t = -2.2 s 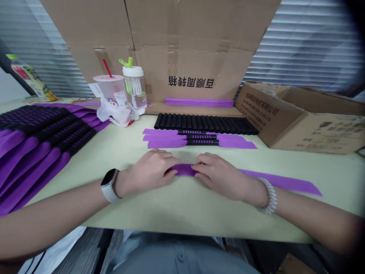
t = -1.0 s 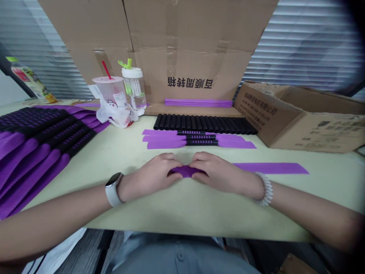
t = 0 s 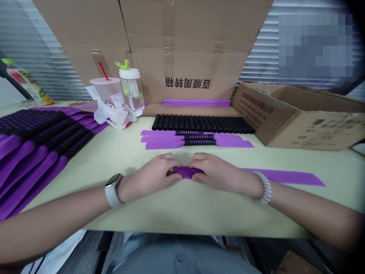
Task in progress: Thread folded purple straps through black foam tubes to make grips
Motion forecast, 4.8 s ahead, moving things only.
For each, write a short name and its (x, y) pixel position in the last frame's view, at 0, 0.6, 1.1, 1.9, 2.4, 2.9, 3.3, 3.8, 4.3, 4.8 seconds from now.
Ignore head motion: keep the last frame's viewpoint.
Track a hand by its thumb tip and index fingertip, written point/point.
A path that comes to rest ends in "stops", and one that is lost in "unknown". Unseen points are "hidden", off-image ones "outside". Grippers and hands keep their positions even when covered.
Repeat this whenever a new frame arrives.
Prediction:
flat purple strap: (248, 171) (245, 171) (244, 172) (249, 174) (247, 170) (243, 174) (246, 184) (201, 184) (210, 158) (214, 147)
left hand: (180, 174)/(183, 172) (181, 175)/(181, 175) (181, 176)/(180, 178) (184, 178)/(184, 177) (181, 177)/(181, 174) (186, 183)/(178, 181) (198, 199)/(182, 194) (193, 195)/(184, 179) (185, 167)/(174, 157) (176, 154)/(167, 153)
right hand: (194, 174)/(188, 175) (192, 176)/(191, 177) (192, 176)/(192, 181) (199, 177)/(195, 180) (200, 176)/(200, 174) (194, 179)/(200, 187) (192, 189)/(198, 194) (198, 182)/(215, 181) (223, 141)/(244, 152) (256, 121)/(270, 132)

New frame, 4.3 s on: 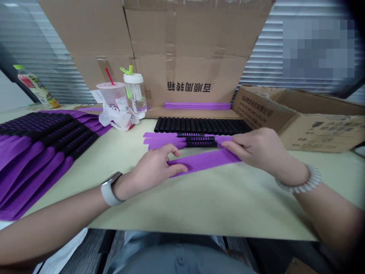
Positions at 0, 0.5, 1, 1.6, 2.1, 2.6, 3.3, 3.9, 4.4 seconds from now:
flat purple strap: (211, 159) (215, 148) (218, 164) (239, 166) (207, 171) (200, 167) (245, 174) (243, 173) (246, 179)
left hand: (187, 167)/(177, 157) (178, 155)/(169, 154) (178, 170)/(175, 159) (183, 182)/(187, 163) (178, 172)/(180, 168) (177, 166)/(180, 163) (181, 174)/(183, 171) (182, 176)/(182, 177) (185, 179)/(185, 181)
right hand: (223, 142)/(245, 153) (255, 123)/(270, 133) (236, 141)/(244, 139) (205, 190)/(197, 164) (203, 175)/(199, 170) (205, 167)/(200, 165) (197, 176)/(193, 175) (197, 177)/(195, 179) (196, 178)/(195, 183)

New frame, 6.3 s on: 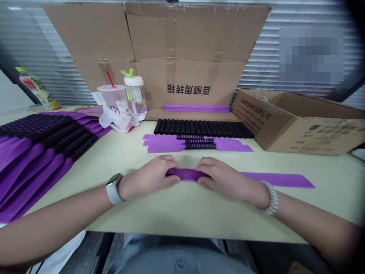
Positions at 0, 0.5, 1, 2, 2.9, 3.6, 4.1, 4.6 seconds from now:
flat purple strap: (245, 176) (246, 175) (242, 175) (238, 177) (245, 177) (247, 177) (244, 178) (194, 177)
left hand: (179, 177)/(183, 173) (180, 179)/(181, 177) (184, 180)/(185, 179) (184, 182)/(185, 185) (183, 183)/(181, 186) (178, 175)/(178, 174) (183, 181)/(176, 178) (184, 178)/(169, 181)
right hand: (199, 179)/(195, 178) (199, 178)/(196, 180) (198, 179)/(194, 183) (191, 183)/(193, 187) (195, 183)/(195, 187) (196, 181)/(196, 178) (195, 181)/(201, 184) (196, 177)/(210, 183)

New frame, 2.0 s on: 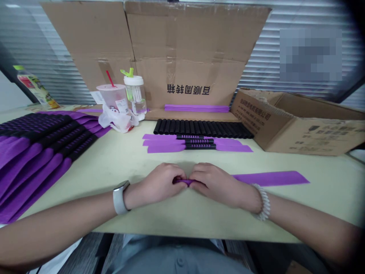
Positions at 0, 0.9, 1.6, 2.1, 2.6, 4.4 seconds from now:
flat purple strap: (238, 178) (245, 178) (247, 178) (244, 179) (195, 178) (155, 176)
left hand: (184, 183)/(185, 186) (183, 183)/(181, 186) (178, 176)/(179, 174) (183, 182)/(176, 178) (184, 178)/(169, 182) (125, 152)/(108, 148)
right hand: (191, 184)/(193, 187) (195, 184)/(195, 188) (196, 181)/(196, 179) (195, 181)/(201, 185) (196, 178)/(211, 184) (207, 170)/(209, 168)

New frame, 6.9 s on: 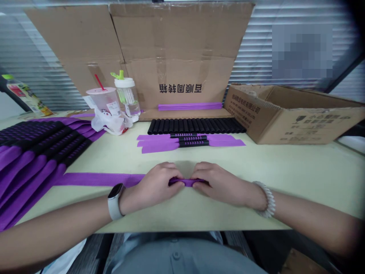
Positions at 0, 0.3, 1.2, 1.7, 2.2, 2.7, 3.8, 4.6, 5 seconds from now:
flat purple strap: (131, 180) (131, 180) (128, 181) (130, 181) (130, 181) (131, 182) (132, 183) (136, 193) (136, 193)
left hand: (182, 181)/(182, 184) (182, 181)/(181, 184) (180, 179)/(178, 182) (183, 181)/(183, 178) (184, 180)/(183, 180) (184, 181)/(183, 182) (184, 184)/(184, 176) (192, 197)/(196, 200) (195, 200)/(196, 204)
right hand: (194, 184)/(190, 187) (193, 182)/(193, 188) (200, 178)/(198, 182) (194, 181)/(189, 181) (194, 180)/(189, 180) (194, 180)/(191, 181) (194, 181)/(188, 180) (194, 183)/(181, 167) (191, 186)/(180, 173)

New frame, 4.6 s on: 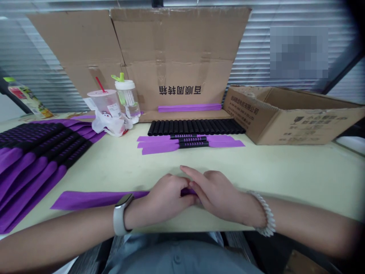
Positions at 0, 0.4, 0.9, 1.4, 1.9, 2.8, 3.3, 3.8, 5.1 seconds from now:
flat purple strap: (137, 194) (137, 194) (135, 197) (132, 197) (108, 199) (174, 180) (123, 173) (133, 171) (142, 167)
left hand: (192, 198)/(196, 201) (195, 201)/(196, 205) (198, 217)/(190, 217) (198, 212)/(187, 212) (194, 196)/(176, 203) (183, 178)/(166, 184) (174, 168)/(159, 174) (188, 174)/(188, 166) (184, 187)/(172, 171)
right hand: (194, 184)/(181, 168) (192, 187)/(180, 174) (192, 208)/(180, 187) (195, 202)/(189, 191) (202, 175)/(199, 170) (202, 177)/(212, 182) (207, 161)/(208, 165) (156, 201)/(143, 171) (197, 181)/(195, 177)

